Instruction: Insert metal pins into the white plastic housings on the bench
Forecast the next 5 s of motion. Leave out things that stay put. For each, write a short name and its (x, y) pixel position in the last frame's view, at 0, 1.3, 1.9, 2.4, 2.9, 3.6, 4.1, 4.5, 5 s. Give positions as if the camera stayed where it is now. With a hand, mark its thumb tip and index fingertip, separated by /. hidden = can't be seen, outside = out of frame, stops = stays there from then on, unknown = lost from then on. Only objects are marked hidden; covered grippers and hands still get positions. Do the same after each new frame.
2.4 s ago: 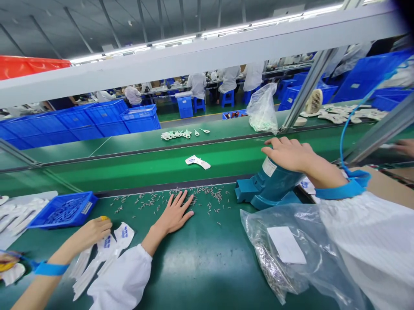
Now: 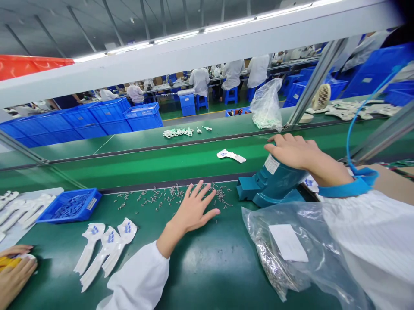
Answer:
left hand: (218, 212)/(220, 193) (187, 192)/(220, 188) (229, 213)/(226, 212) (228, 201)/(217, 220) (224, 198)/(226, 207) (236, 216)/(236, 219) (228, 207)/(226, 223) (231, 192)/(230, 192) (235, 173)/(238, 171)

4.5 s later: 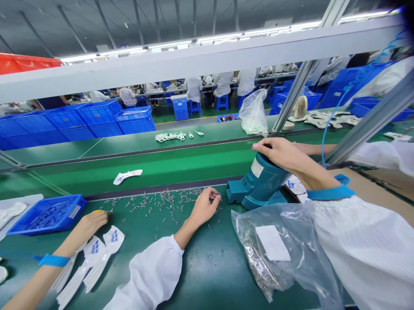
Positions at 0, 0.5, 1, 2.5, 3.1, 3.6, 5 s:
left hand: (220, 196)/(220, 196) (224, 177)/(227, 174) (235, 180)/(237, 181) stops
right hand: (252, 144)/(254, 153) (251, 142)/(257, 156) (251, 146)/(253, 156) (250, 144)/(249, 146) (249, 144)/(253, 149) (250, 137)/(252, 148) (250, 141)/(250, 144)

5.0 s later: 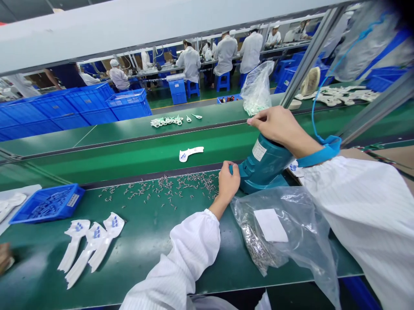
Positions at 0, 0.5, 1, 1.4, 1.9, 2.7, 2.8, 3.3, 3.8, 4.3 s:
left hand: (235, 165)/(237, 166) (234, 165)/(236, 166) (234, 164)/(236, 166) (234, 165)/(236, 166) (233, 164)/(234, 163) (234, 163)/(237, 165) (234, 164)/(237, 164) (218, 190)/(218, 178) (187, 194)/(186, 180) (207, 204)/(208, 186)
right hand: (250, 121)/(250, 125) (250, 121)/(250, 130) (250, 123)/(250, 128) (251, 120)/(253, 131) (245, 119)/(247, 129) (245, 123)/(248, 133) stops

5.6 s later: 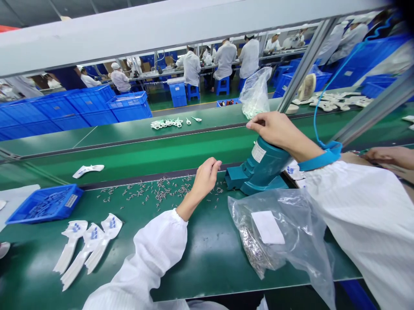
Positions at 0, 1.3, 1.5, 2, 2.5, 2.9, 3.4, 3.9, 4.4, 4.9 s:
left hand: (221, 162)/(220, 171) (238, 167)/(238, 165) (250, 169)/(248, 160) (239, 164)/(239, 159) (235, 167)/(236, 163) stops
right hand: (249, 125)/(248, 128) (248, 124)/(246, 131) (245, 124)/(249, 134) (248, 126)/(248, 132) (248, 125)/(249, 134) (250, 122)/(252, 133) (250, 125)/(251, 127) (249, 119)/(259, 132) (248, 125)/(248, 127) (248, 121)/(250, 131)

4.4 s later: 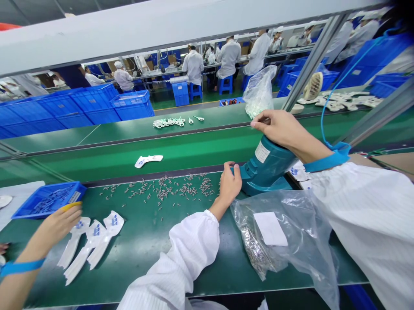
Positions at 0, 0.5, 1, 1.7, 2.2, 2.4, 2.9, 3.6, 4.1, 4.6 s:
white plastic housing with blue print: (148, 159) (148, 159) (148, 159) (148, 159) (148, 159) (148, 159) (148, 159) (148, 159) (206, 145) (198, 152)
right hand: (253, 125)/(252, 127) (252, 120)/(254, 130) (253, 118)/(256, 133) (246, 125)/(249, 131) (251, 129)/(248, 132) (250, 125)/(254, 138) (246, 128)/(256, 139) (245, 119)/(248, 130) (192, 165)/(201, 164) (201, 159)/(200, 162)

